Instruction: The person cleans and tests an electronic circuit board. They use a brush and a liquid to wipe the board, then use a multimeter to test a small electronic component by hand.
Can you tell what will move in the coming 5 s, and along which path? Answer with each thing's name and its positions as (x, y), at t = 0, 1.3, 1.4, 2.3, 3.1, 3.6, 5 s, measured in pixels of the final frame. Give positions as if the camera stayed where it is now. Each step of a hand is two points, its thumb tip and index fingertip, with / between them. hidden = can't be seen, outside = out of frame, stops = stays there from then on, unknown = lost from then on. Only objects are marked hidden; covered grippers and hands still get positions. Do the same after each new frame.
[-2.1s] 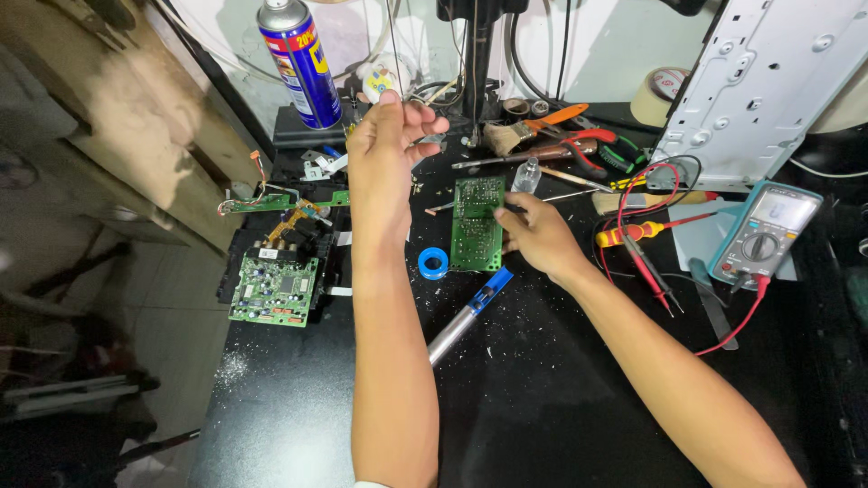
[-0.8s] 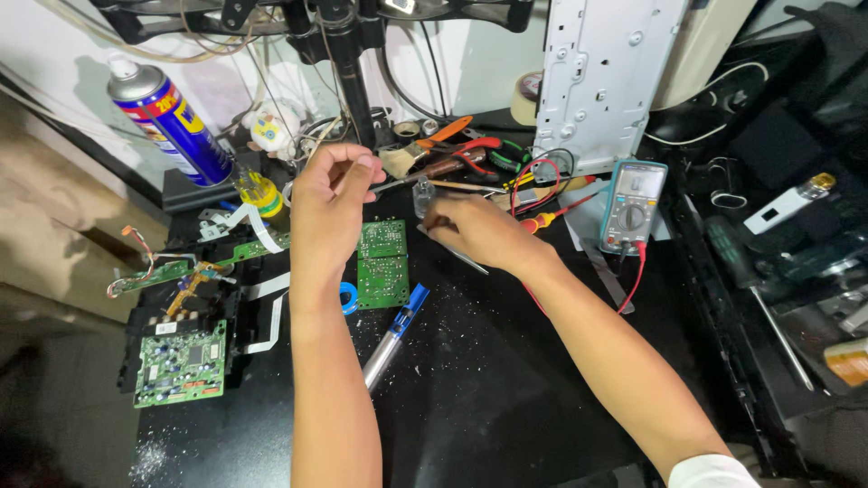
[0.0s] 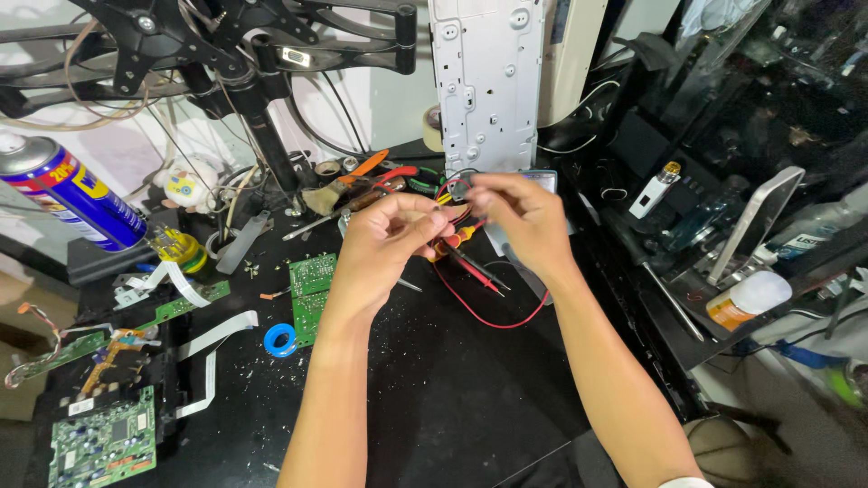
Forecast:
small black electronic component: (449, 207) (330, 153) (329, 155) (379, 165) (383, 169) (365, 164) (331, 162)
red and black multimeter probes: (472, 268) (472, 268) (472, 268) (472, 268) (472, 268) (472, 268) (451, 209)
teal digital multimeter: (542, 186) (538, 207) (538, 206) (537, 213) (532, 212) (530, 213) (504, 212)
left hand: (439, 216)/(442, 210) (314, 174)/(317, 146) (313, 179)/(315, 148) (362, 178)/(371, 157) (366, 180)/(377, 163) (351, 176)/(361, 158) (317, 178)/(330, 142)
right hand: (480, 199)/(474, 185) (558, 193)/(558, 169) (559, 197)/(558, 170) (556, 208)/(555, 177) (551, 205)/(548, 176) (549, 205)/(547, 177) (447, 175)/(440, 173)

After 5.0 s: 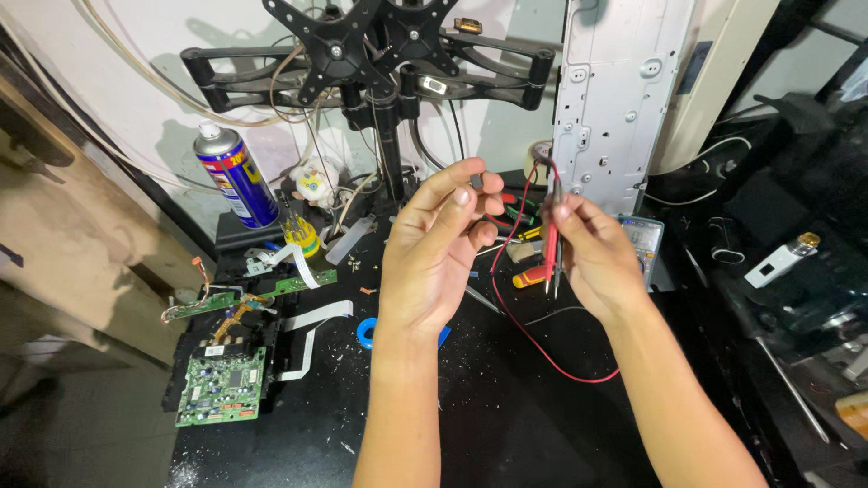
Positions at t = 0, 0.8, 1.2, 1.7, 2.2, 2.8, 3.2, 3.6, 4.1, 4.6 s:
red and black multimeter probes: (553, 241) (499, 170) (485, 183) (495, 193) (546, 161) (534, 175) (537, 178) (538, 181) (540, 184) (545, 184)
left hand: (463, 194)/(477, 165) (408, 175)/(420, 165) (409, 168)/(427, 170) (408, 171)/(427, 169) (462, 176)/(470, 168) (455, 182)/(461, 162) (458, 186)/(461, 167) (457, 188)/(465, 168) (461, 189)/(468, 170) (463, 190)/(473, 173)
right hand: (561, 208)/(552, 206) (540, 155)/(543, 148) (499, 178)/(508, 163) (495, 192)/(483, 182) (540, 152)/(541, 137) (535, 164)/(529, 151) (544, 168)/(540, 155) (546, 173)/(542, 162) (541, 178)/(534, 164) (538, 176)/(531, 170)

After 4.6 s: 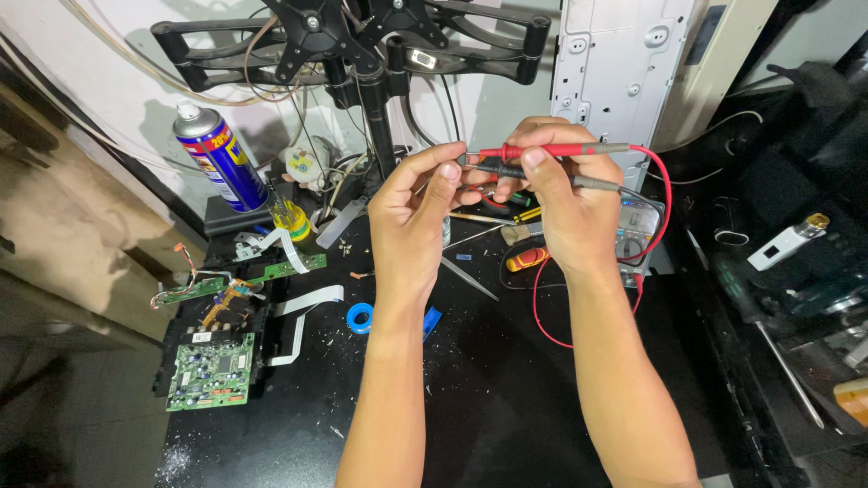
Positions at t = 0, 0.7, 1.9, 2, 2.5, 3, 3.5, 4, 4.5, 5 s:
red and black multimeter probes: (534, 160) (523, 164) (516, 163) (519, 160) stops
left hand: (451, 167)/(462, 148) (448, 165)/(440, 155) (458, 168)/(459, 149) (460, 169)/(462, 151) (465, 169)/(467, 150) (454, 169)/(449, 151) (444, 165)/(445, 153) (449, 166)/(450, 157) stops
right hand: (531, 151)/(524, 145) (515, 159)/(513, 147) (524, 147)/(513, 136) (530, 143)/(526, 127) (521, 154)/(513, 135) (531, 149)/(522, 132) (526, 153)/(520, 137) stops

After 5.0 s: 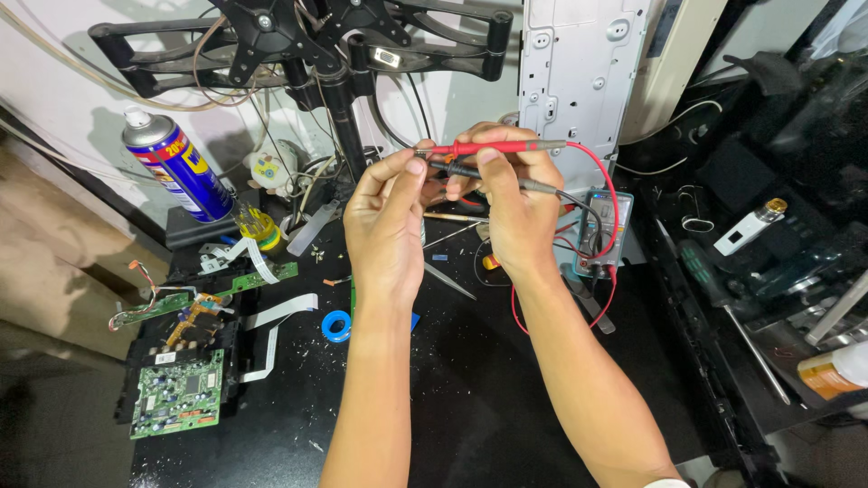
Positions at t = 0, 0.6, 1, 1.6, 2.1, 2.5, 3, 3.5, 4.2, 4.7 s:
left hand: (415, 166)/(413, 159) (412, 166)/(411, 160) (411, 165)/(411, 162) (399, 162)/(399, 140) (402, 167)/(405, 144) (404, 167)/(401, 145) (402, 166)/(399, 157) stops
right hand: (487, 152)/(482, 138) (484, 153)/(479, 140) (482, 156)/(476, 142) (482, 154)/(481, 138) (481, 154)/(478, 138) (484, 151)/(481, 140) (476, 159)/(476, 143) stops

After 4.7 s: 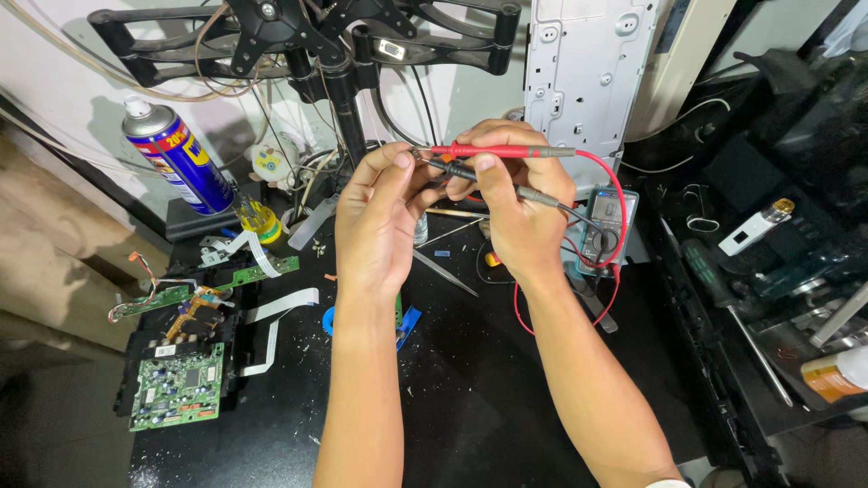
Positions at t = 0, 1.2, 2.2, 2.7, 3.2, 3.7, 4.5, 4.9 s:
small black electronic component: (414, 153) (415, 150) (415, 153) (417, 153) (416, 153) (406, 156) (383, 153) (384, 154)
red and black multimeter probes: (486, 164) (482, 166) (485, 166) (487, 168) (488, 166) (497, 159) (474, 242) (465, 277)
left hand: (402, 160)/(408, 150) (404, 160)/(401, 142) (401, 157)/(412, 151) (403, 157)/(411, 153) (402, 158)/(410, 154) (396, 160)/(407, 144) (373, 156)/(390, 140) (380, 165)/(393, 140)
right hand: (481, 155)/(481, 140) (478, 159)/(479, 140) (481, 158)/(487, 141) (485, 156)/(490, 143) (486, 157)/(491, 142) (500, 153)/(489, 140) (470, 251)/(482, 250) (455, 262)/(477, 263)

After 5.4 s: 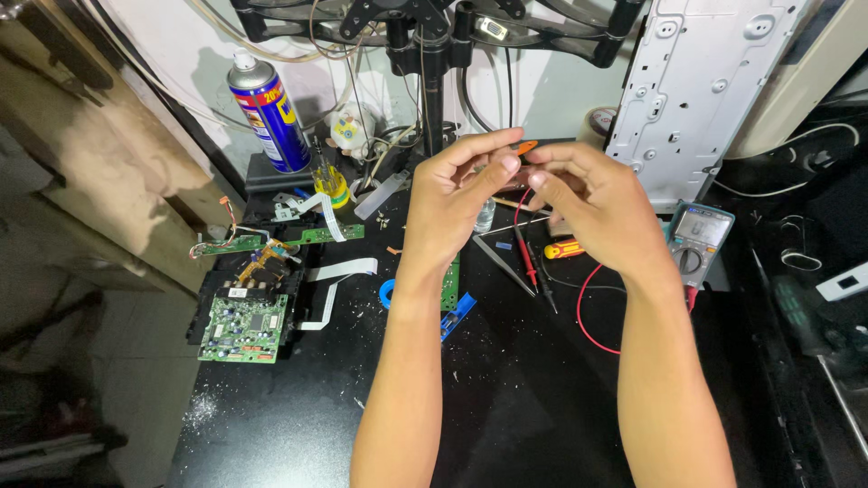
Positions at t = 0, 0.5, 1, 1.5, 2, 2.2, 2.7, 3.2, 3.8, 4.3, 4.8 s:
small green and brown circuit board: (450, 279) (450, 279) (431, 268) (449, 218) (503, 173) (505, 182) (509, 187) (489, 209) (500, 237) (495, 235) (485, 229)
small black electronic component: (521, 157) (481, 147) (435, 137) (443, 139) (504, 154) (511, 153) (508, 160) (498, 162) (528, 161) (522, 163) (532, 155)
left hand: (513, 161)/(517, 131) (484, 154)/(476, 131) (448, 147)/(438, 129) (445, 145)/(446, 131) (499, 166)/(505, 148) (501, 157)/(507, 141) (494, 144)/(498, 122) (464, 141)/(487, 139) (509, 162)/(528, 166) (511, 169)/(518, 160) (495, 158)/(500, 158)
right hand: (537, 182)/(532, 161) (464, 237)/(466, 214) (439, 269)/(457, 228) (466, 218)/(472, 187) (518, 175)/(527, 130) (511, 167)/(518, 136) (509, 172)/(519, 150) (517, 166)/(516, 150) (534, 164)/(541, 151) (525, 170)/(532, 155) (535, 163)/(538, 146)

